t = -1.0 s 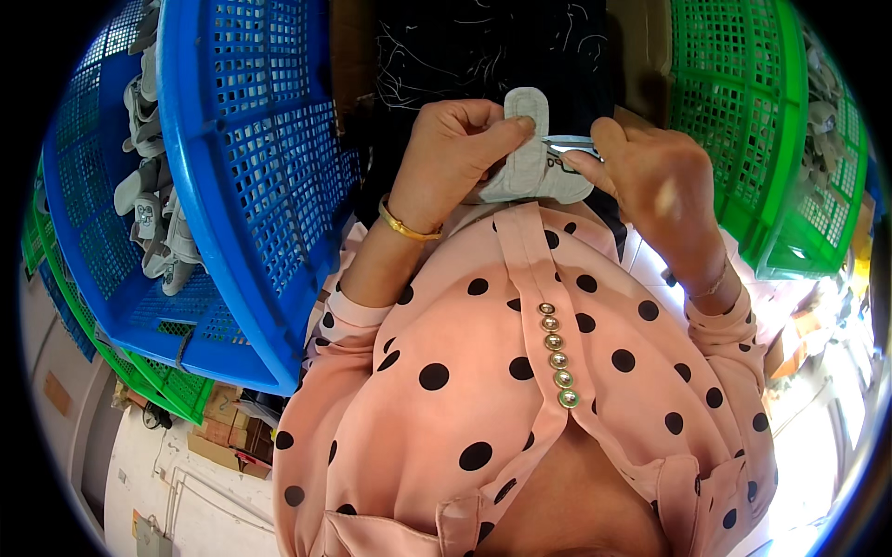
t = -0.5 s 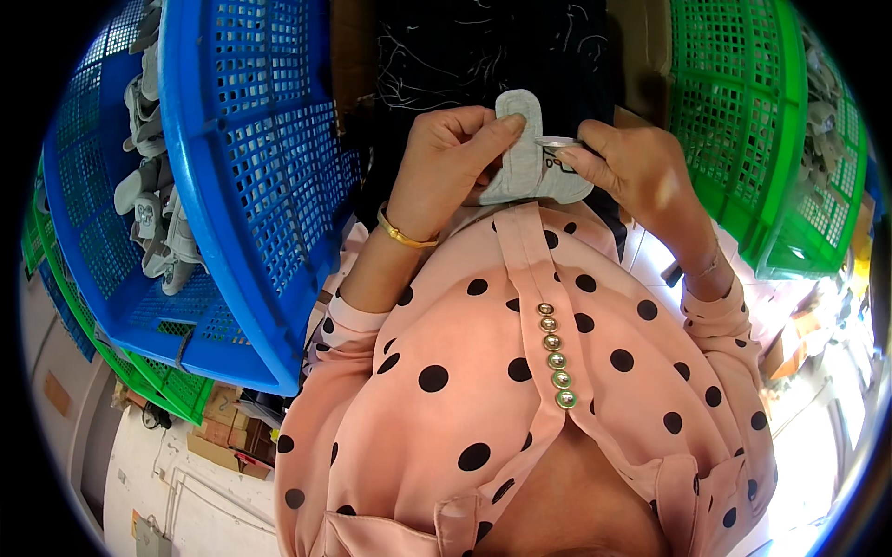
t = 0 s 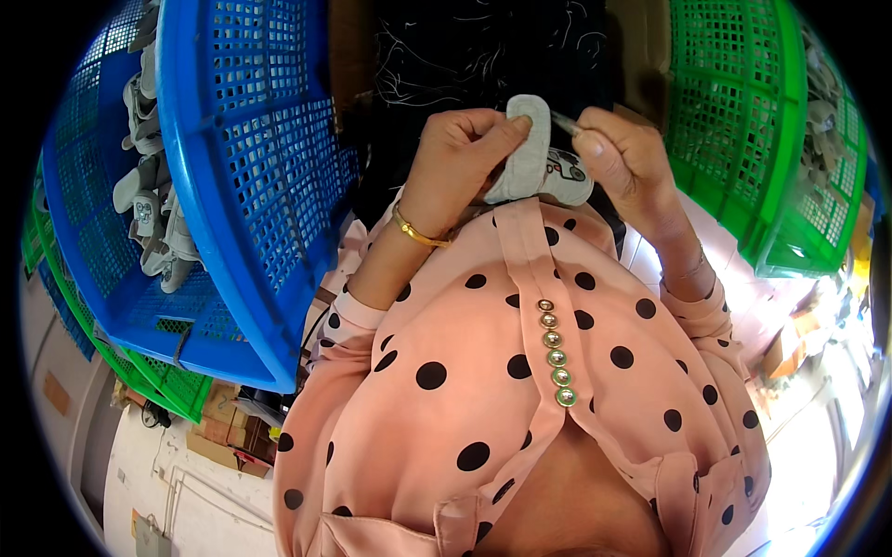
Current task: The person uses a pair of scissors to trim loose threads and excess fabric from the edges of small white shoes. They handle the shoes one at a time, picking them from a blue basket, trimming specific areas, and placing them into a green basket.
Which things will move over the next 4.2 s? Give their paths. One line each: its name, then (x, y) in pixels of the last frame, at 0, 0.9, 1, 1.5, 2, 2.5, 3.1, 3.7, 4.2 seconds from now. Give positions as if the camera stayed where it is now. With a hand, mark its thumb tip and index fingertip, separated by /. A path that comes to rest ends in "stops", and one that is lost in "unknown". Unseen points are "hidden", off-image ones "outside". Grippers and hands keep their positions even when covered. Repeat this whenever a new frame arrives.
small metal thread scissors: (571, 128) (558, 147) (557, 161) (573, 137) (578, 133) (570, 142) (551, 135) (600, 92) (578, 130)
right hand: (567, 140)/(587, 157) (554, 168)/(600, 166) (553, 174)/(590, 169) (571, 156)/(619, 148) (571, 153)/(621, 150) (571, 162)/(620, 154) (543, 150)/(564, 126) (581, 110)/(605, 99) (572, 141)/(620, 133)

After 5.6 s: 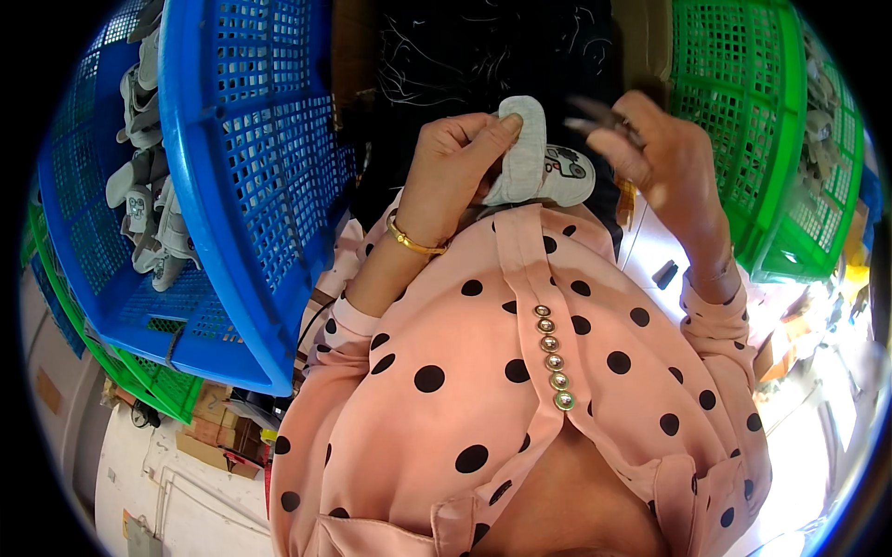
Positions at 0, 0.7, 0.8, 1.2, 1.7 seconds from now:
small metal thread scissors: (602, 120) (577, 138) (577, 138) (575, 126) (634, 62)
right hand: (593, 136)/(632, 140) (576, 161)/(627, 148) (577, 162)/(626, 149) (576, 147)/(612, 145) (603, 88)/(621, 80)

